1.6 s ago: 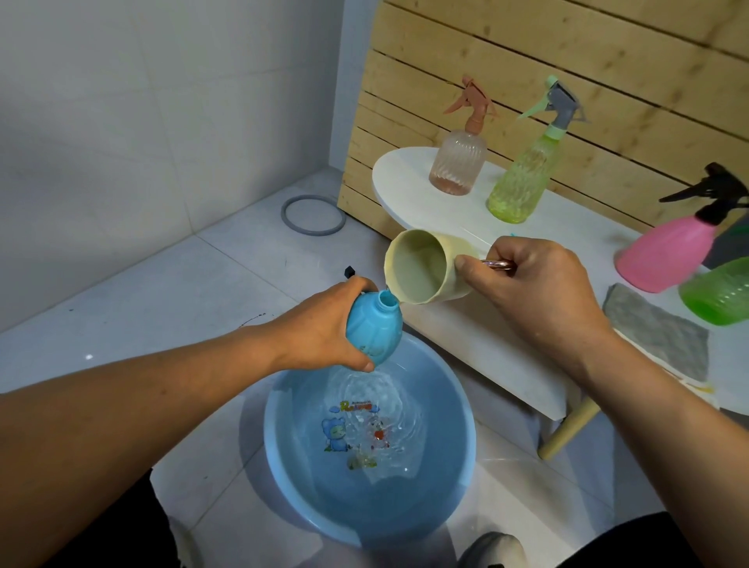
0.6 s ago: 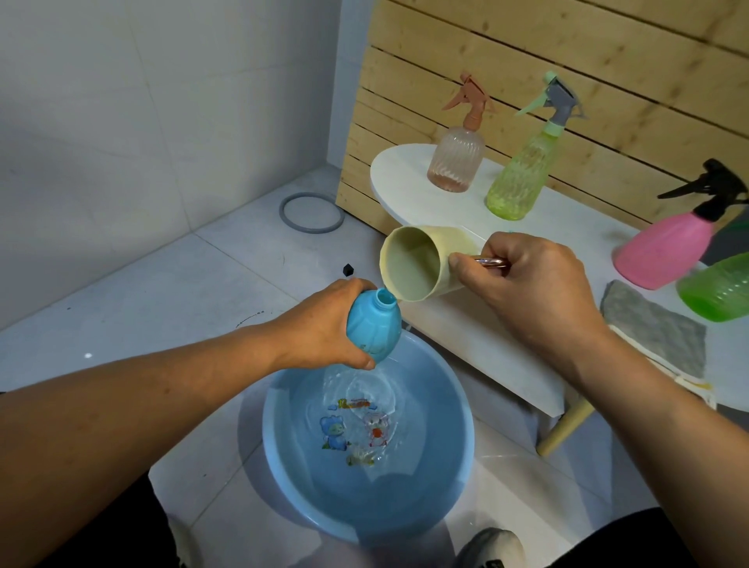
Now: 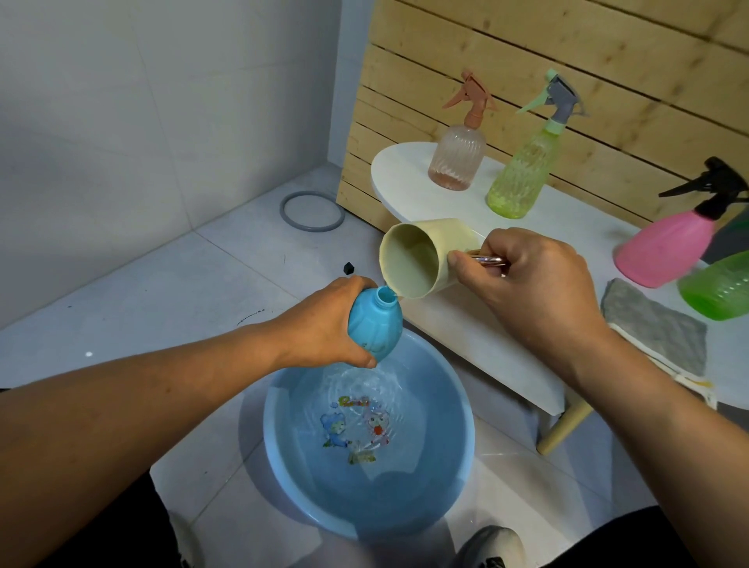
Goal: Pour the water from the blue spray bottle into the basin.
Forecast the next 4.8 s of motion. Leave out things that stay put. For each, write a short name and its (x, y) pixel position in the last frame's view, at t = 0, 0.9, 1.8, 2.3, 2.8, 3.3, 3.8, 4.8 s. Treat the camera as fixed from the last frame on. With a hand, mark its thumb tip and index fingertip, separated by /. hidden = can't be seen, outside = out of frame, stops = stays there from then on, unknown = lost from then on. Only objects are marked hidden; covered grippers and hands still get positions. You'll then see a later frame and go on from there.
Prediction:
blue spray bottle body: (376, 322) (375, 322) (374, 322) (366, 318) (361, 318) (356, 317) (342, 316) (364, 323)
cream mug with metal ring handle: (426, 258) (425, 249) (417, 247) (401, 362) (407, 391) (372, 390) (409, 328) (420, 273)
left hand: (379, 363)/(380, 289) (379, 364)/(380, 288) (380, 362)/(378, 290) (373, 355)/(365, 288) (368, 354)/(364, 290) (363, 353)/(360, 289) (350, 356)/(344, 286) (371, 364)/(368, 292)
right hand: (457, 252)/(497, 284) (454, 256)/(498, 280) (450, 247)/(482, 286) (425, 357)/(429, 368) (423, 417)/(411, 403) (398, 388)/(397, 410) (436, 323)/(454, 347) (462, 259)/(509, 293)

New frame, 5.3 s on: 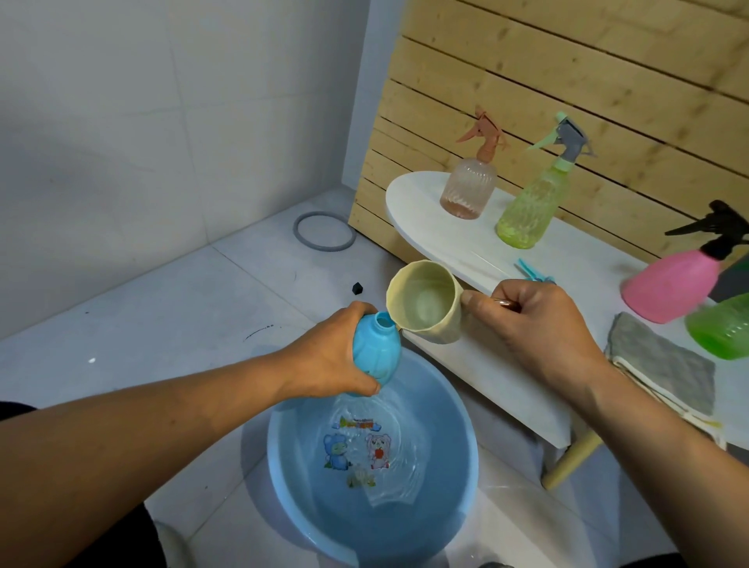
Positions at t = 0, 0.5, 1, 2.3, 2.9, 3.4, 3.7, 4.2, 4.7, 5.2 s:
cream mug with metal ring handle: (426, 301) (427, 300) (426, 298) (428, 292) (428, 291) (428, 291) (427, 290) (427, 288) (424, 282) (417, 277)
right hand: (467, 290)/(503, 327) (466, 290)/(503, 327) (465, 288)/(501, 325) (462, 287)/(499, 321) (461, 287)/(495, 321) (457, 291)/(493, 319) (455, 294)/(494, 322) (454, 291)/(498, 321) (449, 293)/(492, 318) (442, 302)/(476, 322)

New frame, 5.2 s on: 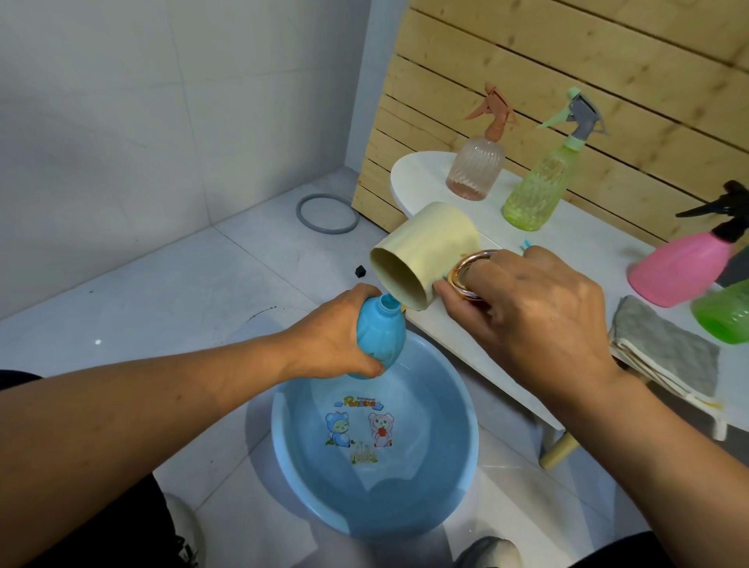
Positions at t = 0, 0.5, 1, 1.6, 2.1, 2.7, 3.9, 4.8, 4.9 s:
blue spray bottle body: (380, 333) (371, 323) (368, 320) (363, 320) (350, 324) (368, 333) (367, 338) stops
cream mug with metal ring handle: (424, 253) (421, 306) (413, 385) (379, 399) (401, 344) (431, 280) (415, 290) stops
left hand: (388, 371)/(387, 299) (378, 358)/(373, 292) (374, 354)/(369, 294) (370, 357)/(367, 295) (357, 360)/(353, 295) (377, 372)/(378, 302) (372, 377)/(376, 306) stops
right hand: (448, 278)/(482, 299) (450, 296)/(449, 321) (423, 386)/(426, 391) (401, 394)/(401, 412) (425, 344)/(442, 358) (469, 272)/(504, 296) (451, 280)/(494, 303) (450, 278)/(482, 304) (450, 276)/(480, 302)

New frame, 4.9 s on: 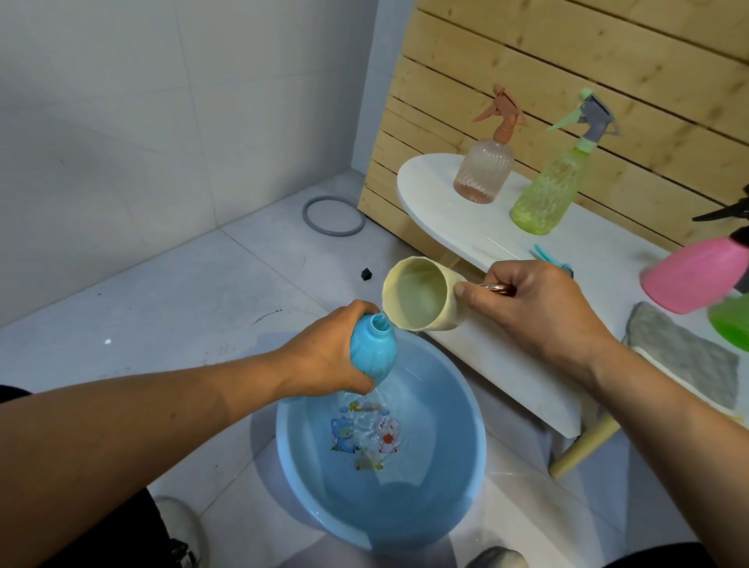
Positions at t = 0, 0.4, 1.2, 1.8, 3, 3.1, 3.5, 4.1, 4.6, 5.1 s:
cream mug with metal ring handle: (425, 294) (426, 290) (425, 291) (423, 290) (428, 292) (429, 295) (420, 359) (418, 349) (421, 325) (484, 171)
right hand: (457, 283)/(489, 311) (459, 280)/(485, 306) (459, 281)/(497, 307) (456, 281)/(497, 306) (465, 278)/(490, 304) (468, 280)/(487, 304) (439, 352)/(442, 378) (425, 361)/(434, 363) (436, 330)/(447, 341) (541, 176)/(521, 199)

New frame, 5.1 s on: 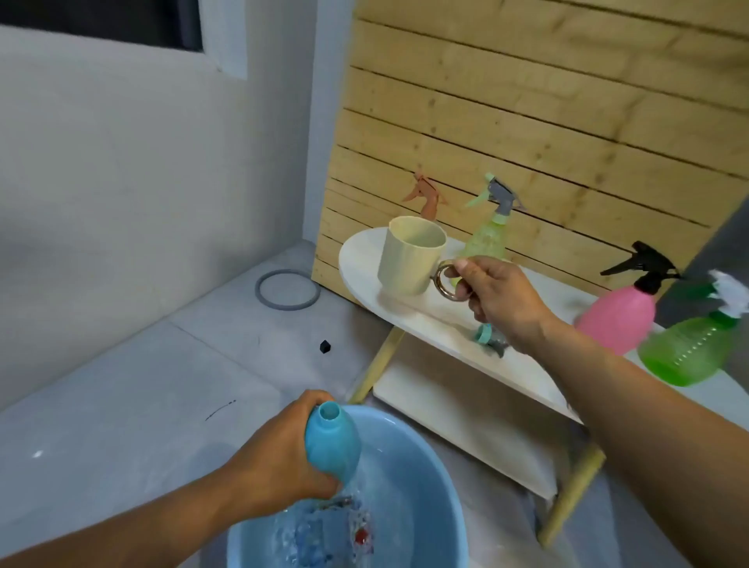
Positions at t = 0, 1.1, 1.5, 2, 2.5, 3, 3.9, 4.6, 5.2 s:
blue spray bottle body: (332, 443) (348, 425) (349, 417) (353, 412) (390, 369) (464, 304) (488, 300) (389, 415) (377, 423)
cream mug with metal ring handle: (411, 255) (394, 267) stops
gray and turquoise spray head: (490, 338) (490, 338) (492, 336) (490, 330) (527, 233) (619, 70) (568, 126) (428, 300) (435, 344)
left hand: (338, 490)/(339, 415) (354, 475)/(355, 398) (359, 464)/(354, 391) (364, 457)/(356, 383) (403, 402)/(395, 331) (481, 332)/(467, 266) (504, 325)/(492, 267) (400, 457)/(397, 377) (381, 472)/(382, 389)
right hand: (460, 258)/(448, 278) (486, 283)/(494, 294) (476, 320)/(501, 347) (479, 336)/(490, 343) (512, 235)/(515, 243) (577, 122)/(627, 57) (548, 170)/(579, 105) (415, 344)/(431, 289) (417, 385)/(437, 339)

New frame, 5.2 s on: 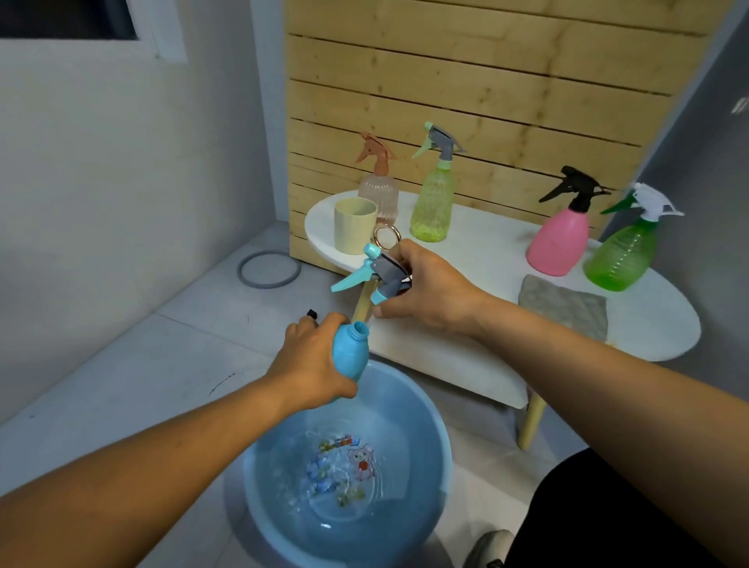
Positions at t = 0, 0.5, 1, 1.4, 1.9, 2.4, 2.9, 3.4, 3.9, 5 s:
blue spray bottle body: (349, 354) (375, 328) (371, 305) (364, 298) (359, 284) (350, 278) (344, 269) (351, 282) (379, 241) (440, 247)
gray and turquoise spray head: (383, 275) (369, 265) (364, 219) (364, 211) (361, 196) (357, 195) (350, 181) (367, 184) (389, 146) (457, 193)
left hand: (356, 392)/(350, 327) (393, 351)/(380, 294) (390, 323)/(371, 263) (385, 315)/(363, 256) (387, 302)/(355, 241) (381, 283)/(347, 245) (374, 279)/(343, 240) (368, 300)/(361, 245) (401, 257)/(383, 207) (472, 252)/(431, 226)
right hand: (371, 312)/(384, 272) (376, 290)/(362, 251) (350, 250)/(368, 218) (349, 257)/(366, 240) (353, 234)/(351, 225) (340, 229)/(362, 204) (336, 227)/(361, 202) (351, 217)/(359, 137) (373, 181)/(379, 123) (428, 209)/(476, 183)

